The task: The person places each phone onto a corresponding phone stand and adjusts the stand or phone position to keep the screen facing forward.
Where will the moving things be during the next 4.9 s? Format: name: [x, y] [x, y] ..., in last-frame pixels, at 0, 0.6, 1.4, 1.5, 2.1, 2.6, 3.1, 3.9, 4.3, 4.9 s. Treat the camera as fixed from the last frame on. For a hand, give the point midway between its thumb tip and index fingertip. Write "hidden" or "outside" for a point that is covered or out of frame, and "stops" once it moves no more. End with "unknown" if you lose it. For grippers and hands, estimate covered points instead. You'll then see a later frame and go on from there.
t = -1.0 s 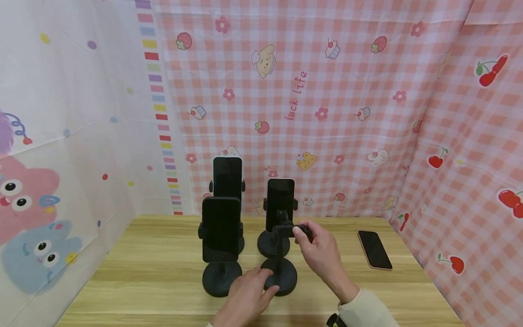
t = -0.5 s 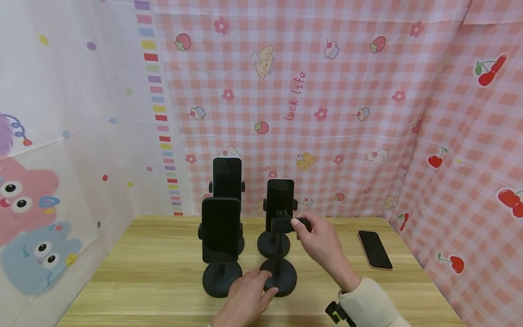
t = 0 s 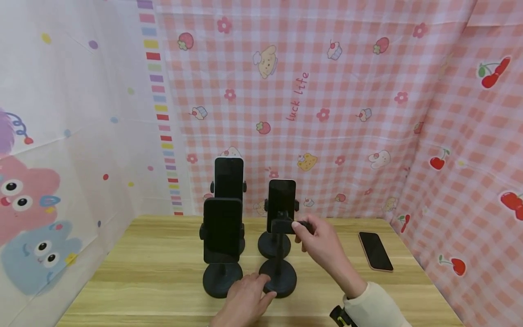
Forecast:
left hand: [271, 283] [271, 285] [264, 296] [263, 299] [256, 305] stops
right hand: [290, 224] [291, 224] [294, 234] [295, 236] [318, 251] [356, 253] unknown

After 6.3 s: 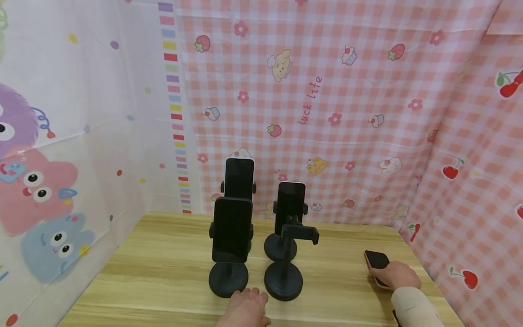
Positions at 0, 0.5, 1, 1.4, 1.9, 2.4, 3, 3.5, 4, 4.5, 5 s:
pink-edged smartphone: [379, 265] [373, 263] [358, 259] [353, 256] [349, 255] [344, 250] [340, 245] [316, 248] [301, 244] [305, 241] [311, 240]
black phone stand with round base: [285, 262] [285, 262] [285, 262] [285, 262] [285, 262] [285, 262] [285, 262] [285, 262] [286, 292] [286, 283] [287, 280]
left hand: [265, 308] [264, 309] [266, 310] [270, 301] [275, 286] [279, 275] [287, 259] [285, 245] [285, 234] [292, 231] [298, 233]
right hand: [372, 267] [364, 268] [350, 270] [345, 267] [340, 263] [336, 256] [328, 248] [307, 251] [295, 248] [297, 242] [302, 242]

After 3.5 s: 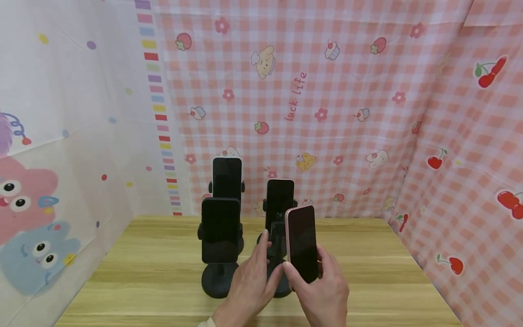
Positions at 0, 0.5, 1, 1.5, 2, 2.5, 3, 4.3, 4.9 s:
pink-edged smartphone: [302, 244] [288, 241] [292, 237] [298, 237] [298, 236] [298, 235] [298, 233] [289, 232] [287, 232]
black phone stand with round base: [278, 257] [278, 289] [278, 280] [279, 277] [278, 279] [278, 276] [278, 278] [278, 275] [279, 273]
left hand: [274, 243] [274, 232] [281, 228] [286, 230] [288, 235] [285, 236] [282, 228] [273, 223] [274, 221]
right hand: [296, 247] [284, 245] [286, 239] [291, 238] [293, 241] [292, 239] [294, 238] [292, 234] [301, 219]

